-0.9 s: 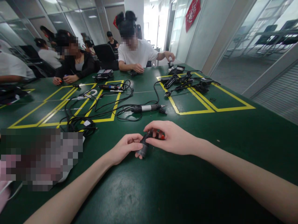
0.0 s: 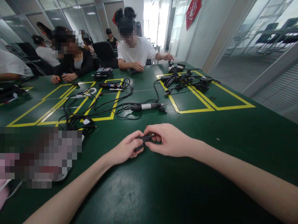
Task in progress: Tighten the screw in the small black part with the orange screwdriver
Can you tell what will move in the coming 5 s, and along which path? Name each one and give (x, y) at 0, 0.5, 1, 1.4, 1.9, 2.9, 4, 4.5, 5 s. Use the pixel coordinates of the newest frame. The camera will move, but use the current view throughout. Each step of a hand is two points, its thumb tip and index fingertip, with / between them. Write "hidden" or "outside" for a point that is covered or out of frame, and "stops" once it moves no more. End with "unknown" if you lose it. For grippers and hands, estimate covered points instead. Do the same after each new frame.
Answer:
orange and gray screwdriver: (156, 135) (156, 135) (156, 135) (156, 135) (156, 135) (154, 134) (158, 118) (163, 106) (160, 109)
small black part: (143, 141) (146, 143) (147, 143) (145, 142) (143, 139) (137, 136) (147, 129) (152, 132) (153, 134)
left hand: (147, 140)/(143, 143) (149, 145)/(145, 146) (148, 146)/(145, 146) (147, 144)/(147, 144) (147, 143)/(145, 140) (144, 142)/(141, 135) (151, 135)/(150, 127) (151, 138)/(155, 133) (146, 138)/(155, 134)
right hand: (148, 144)/(145, 140) (151, 149)/(150, 144) (150, 149)/(150, 144) (150, 146)/(148, 142) (154, 142)/(146, 138) (154, 140)/(151, 138) (154, 125)/(148, 118) (158, 112)/(156, 97) (156, 120)/(154, 110)

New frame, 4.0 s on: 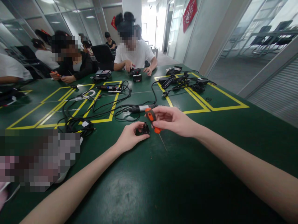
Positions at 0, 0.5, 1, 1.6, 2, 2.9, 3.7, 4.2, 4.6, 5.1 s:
orange and gray screwdriver: (153, 120) (157, 109) (154, 111) (152, 111) (156, 114) (154, 113) (158, 112) (157, 117) (155, 116) (155, 113)
small black part: (144, 130) (149, 134) (150, 135) (150, 136) (150, 136) (148, 137) (151, 136) stops
left hand: (149, 136)/(147, 128) (149, 139)/(153, 135) (144, 140)/(153, 135) (145, 139)/(149, 139) (146, 138)/(150, 139) (151, 146)/(151, 138) (149, 131)/(150, 131) (149, 133)/(152, 134) (149, 133)/(153, 135) (149, 133)/(150, 138)
right hand: (151, 126)/(145, 119) (154, 114)/(152, 100) (152, 122)/(150, 112) (153, 124)/(146, 113) (150, 126)/(153, 125) (154, 131)/(148, 126) (150, 126)/(143, 123) (150, 131)/(147, 125) (150, 133)/(143, 117) (152, 130)/(143, 118)

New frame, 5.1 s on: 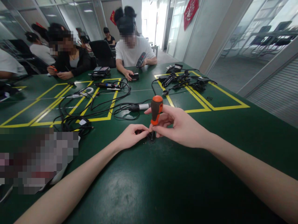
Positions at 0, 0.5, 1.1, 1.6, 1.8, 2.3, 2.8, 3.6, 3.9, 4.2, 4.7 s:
right hand: (153, 130)/(144, 117) (145, 132)/(152, 128) (149, 131)/(153, 128) (147, 134)/(151, 127) (146, 134)/(150, 126) (147, 134)/(149, 124) (152, 129)/(144, 119) (150, 127)/(144, 124) (152, 131)/(150, 124) (151, 130)/(150, 128) (152, 129)/(147, 127)

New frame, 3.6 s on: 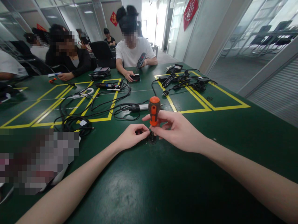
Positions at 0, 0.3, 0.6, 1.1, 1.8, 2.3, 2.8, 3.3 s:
orange and gray screwdriver: (154, 113) (155, 113) (158, 113) (158, 112) (153, 115) (156, 115) (154, 113) (164, 116)
left hand: (150, 134)/(149, 137) (150, 133)/(148, 137) (150, 134)/(149, 137) (150, 136)/(151, 138) (152, 137)/(152, 135) (147, 143)/(154, 133) (152, 144)/(153, 136) (153, 144)/(156, 134)
right hand: (150, 128)/(145, 125) (152, 131)/(150, 124) (152, 131)/(150, 129) (153, 129)/(148, 128) (147, 119)/(152, 134) (147, 128)/(160, 135) (152, 127)/(148, 89) (158, 116)/(157, 105)

